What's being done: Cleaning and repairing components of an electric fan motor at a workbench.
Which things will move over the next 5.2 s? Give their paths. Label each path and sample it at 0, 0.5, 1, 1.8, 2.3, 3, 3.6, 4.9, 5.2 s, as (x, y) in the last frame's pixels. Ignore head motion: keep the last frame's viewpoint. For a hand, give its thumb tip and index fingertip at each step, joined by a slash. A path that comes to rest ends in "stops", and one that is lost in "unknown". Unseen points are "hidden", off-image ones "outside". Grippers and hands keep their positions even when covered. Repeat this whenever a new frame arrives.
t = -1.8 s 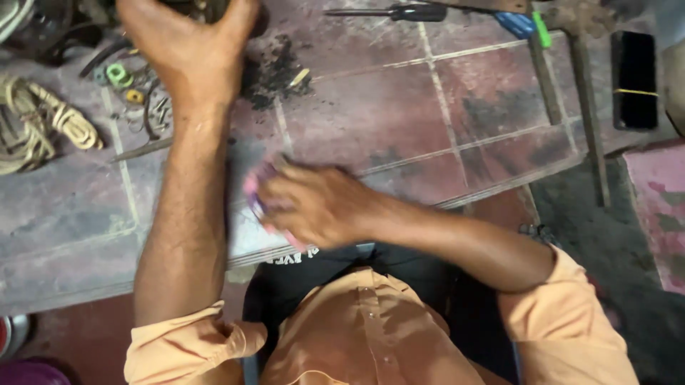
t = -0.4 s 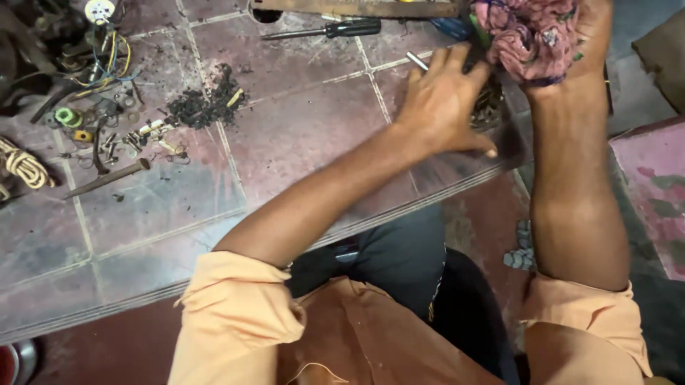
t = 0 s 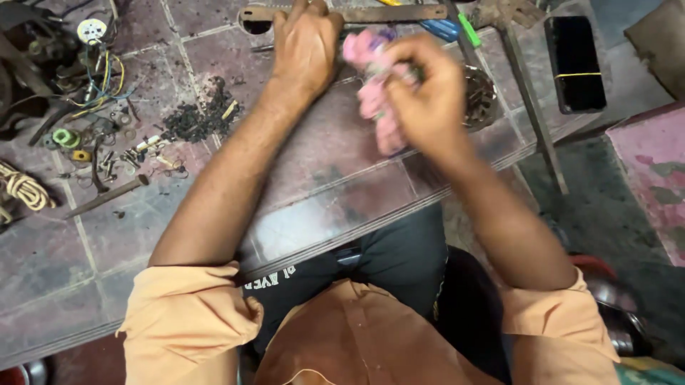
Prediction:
pink patterned cloth: (375, 80) (387, 42) (274, 92) (376, 89) (397, 18) (386, 98) (321, 117) stops
black-handled screwdriver: (310, 45) (319, 153) (259, 209) (272, 195) stops
rusty flat saw blade: (348, 15) (348, 15) (348, 15) hidden hidden (258, 40) (362, 82) (297, 142) (340, 119)
blue and yellow screwdriver: (420, 18) (420, 18) (420, 18) (420, 18) (420, 18) (420, 18) (420, 18) outside (478, 98)
round dark motor with shaft: (473, 97) (473, 97) (473, 97) (473, 97) (473, 97) (473, 97) (504, 97) (510, 98) (510, 98)
left hand: (333, 40)/(333, 28) (307, 155)/(326, 143) (264, 241)/(290, 215) unknown
right hand: (393, 75)/(389, 63) (395, 49)/(397, 34) (306, 111)/(288, 92) (392, 118)/(385, 89) (398, 43)/(404, 11) (398, 116)/(389, 81) (446, 108)/(457, 93) (496, 11)/outside (510, 138)/(504, 101)

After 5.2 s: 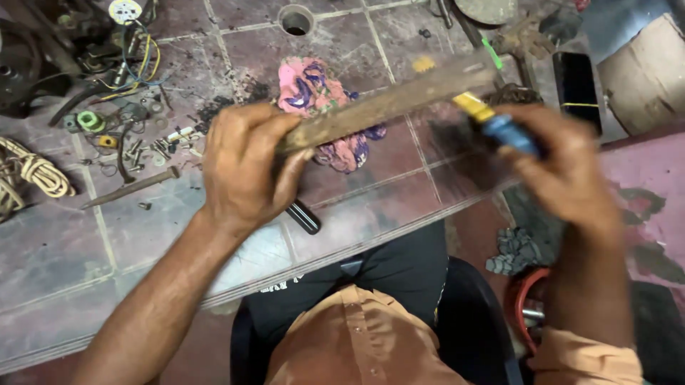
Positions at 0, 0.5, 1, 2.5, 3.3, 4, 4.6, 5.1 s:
pink patterned cloth: (324, 110) (324, 110) (422, 37) (253, 58) (324, 134) (371, 163) (332, 186) (246, 199)
black-handled screwdriver: (291, 205) (291, 205) (291, 205) (291, 205) (291, 205) (291, 205) (229, 223) (23, 174)
rusty flat saw blade: (359, 115) (230, 13) (201, 9) (185, 24) (232, 40) (409, 72) (392, 97) (392, 97)
blue and yellow screwdriver: (479, 110) (273, 7) (248, 7) (230, 13) (265, 45) (421, 98) stops
left hand: (313, 146)/(299, 115) (250, 56)/(217, 18) (209, 52)/(174, 16) (212, 46)/(160, 1) (244, 73)/(218, 44) (388, 82)/(391, 41) (244, 223)/(217, 198) (63, 176)/(24, 123)
right hand: (506, 151)/(501, 115) (361, 127)/(381, 49) (429, 63)/(418, 40) (280, 79)/(267, 58) (324, 158)/(330, 119) (363, 178)/(386, 135) (351, 214)/(353, 175) (262, 214)/(249, 205)

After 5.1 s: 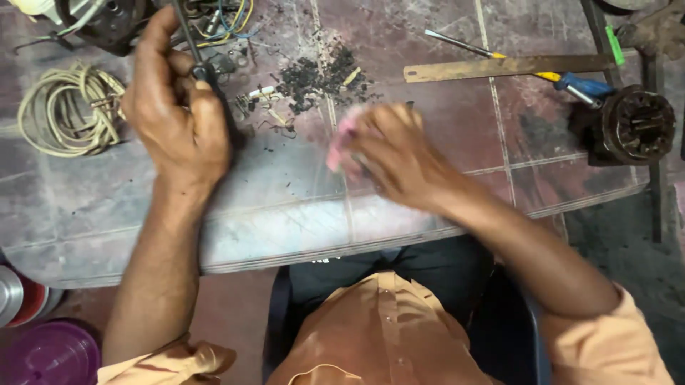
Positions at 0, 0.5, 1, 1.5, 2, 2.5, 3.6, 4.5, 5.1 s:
pink patterned cloth: (348, 141) (332, 172) (307, 107) (374, 111) (351, 92) (273, 84) outside (472, 5) (498, 17)
black-handled screwdriver: (199, 66) (175, 75) (218, 72) (227, 61) (208, 76) (218, 86) (343, 166) (364, 159) (364, 159)
left hand: (201, 86)/(180, 28) (199, 102)/(153, 39) (213, 106)/(183, 46) (232, 117)/(208, 51) (223, 120)/(196, 56) (225, 119)/(197, 54) (334, 173)/(337, 138) (344, 84)/(341, 26) (364, 78)/(365, 31)
right hand: (354, 161)/(346, 149) (352, 184)/(333, 171) (339, 120)/(320, 99) (386, 122)/(381, 110) (372, 103)/(354, 78) (297, 90)/(285, 82) outside (493, 18)/outside outside

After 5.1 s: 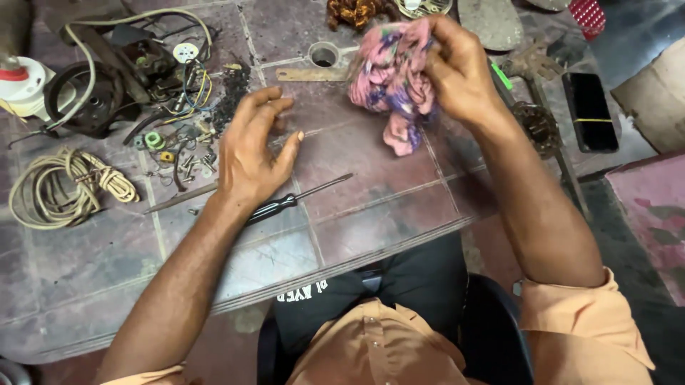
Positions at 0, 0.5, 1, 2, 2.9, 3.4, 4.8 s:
pink patterned cloth: (394, 77) (371, 70) (367, 46) (244, 53) (270, 71) (348, 119) (390, 83)
black-handled screwdriver: (293, 199) (293, 199) (293, 199) (293, 199) (293, 199) (293, 199) (295, 246)
rusty flat saw blade: (321, 75) hidden hidden (367, 78) (457, 23) (465, 39) (465, 39)
blue and yellow screwdriver: (446, 101) (446, 101) (431, 98) (408, 95) (446, 78) (473, 66) (473, 66)
left hand: (295, 136)/(288, 101) (338, 80)/(338, 54) (355, 122)/(333, 23) (266, 56)/(225, 23) (287, 76)/(251, 42) (352, 141)/(328, 63) (275, 256)/(291, 235)
right hand: (421, 54)/(407, 35) (403, 56)/(392, 39) (391, 62)/(397, 26) (412, 103)/(405, 71) (461, 32)/(469, 18) (348, 120)/(337, 82) (409, 90)/(379, 74)

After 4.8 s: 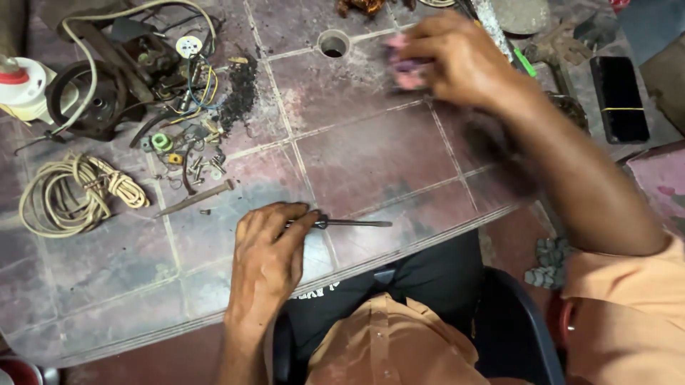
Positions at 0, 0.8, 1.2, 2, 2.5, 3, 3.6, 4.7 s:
pink patterned cloth: (409, 62) (396, 150) (290, 148) (260, 30) outside (243, 21) (321, 89) (223, 164)
black-handled screwdriver: (323, 222) (323, 218) (327, 220) (322, 215) (325, 219) (333, 219) (336, 238) (336, 238)
left hand: (299, 235)/(314, 214) (305, 235)/(310, 217) (312, 235)/(313, 213) (302, 235)/(308, 209) (304, 237)/(311, 215) (295, 249)/(306, 226) (234, 194)/(219, 164) (188, 181)/(185, 167)
right hand: (428, 69)/(398, 53) (404, 152)/(386, 134) (293, 153)/(281, 134) (294, 37)/(291, 24) outside (239, 3)/(225, 5) (333, 127)/(318, 94) (251, 185)/(226, 189)

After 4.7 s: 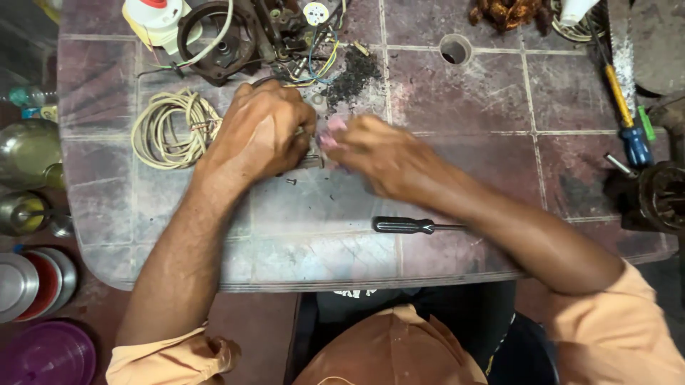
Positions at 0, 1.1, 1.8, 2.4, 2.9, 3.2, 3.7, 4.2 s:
pink patterned cloth: (334, 134) (353, 77) (373, 65) (406, 49) (421, 57) (386, 104) (384, 86) (384, 138)
left hand: (303, 139)/(306, 126) (302, 112)/(307, 58) (299, 107)/(315, 72) (294, 104)/(313, 71) (282, 92)/(295, 61) (293, 101)/(307, 68) (273, 86)/(285, 55) (317, 167)/(330, 144)
right hand: (351, 159)/(329, 157) (364, 86)/(339, 73) (392, 69)/(384, 77) (411, 47)/(409, 26) (431, 62)/(423, 43) (394, 121)/(378, 103) (396, 106)/(380, 94) (397, 146)/(375, 139)

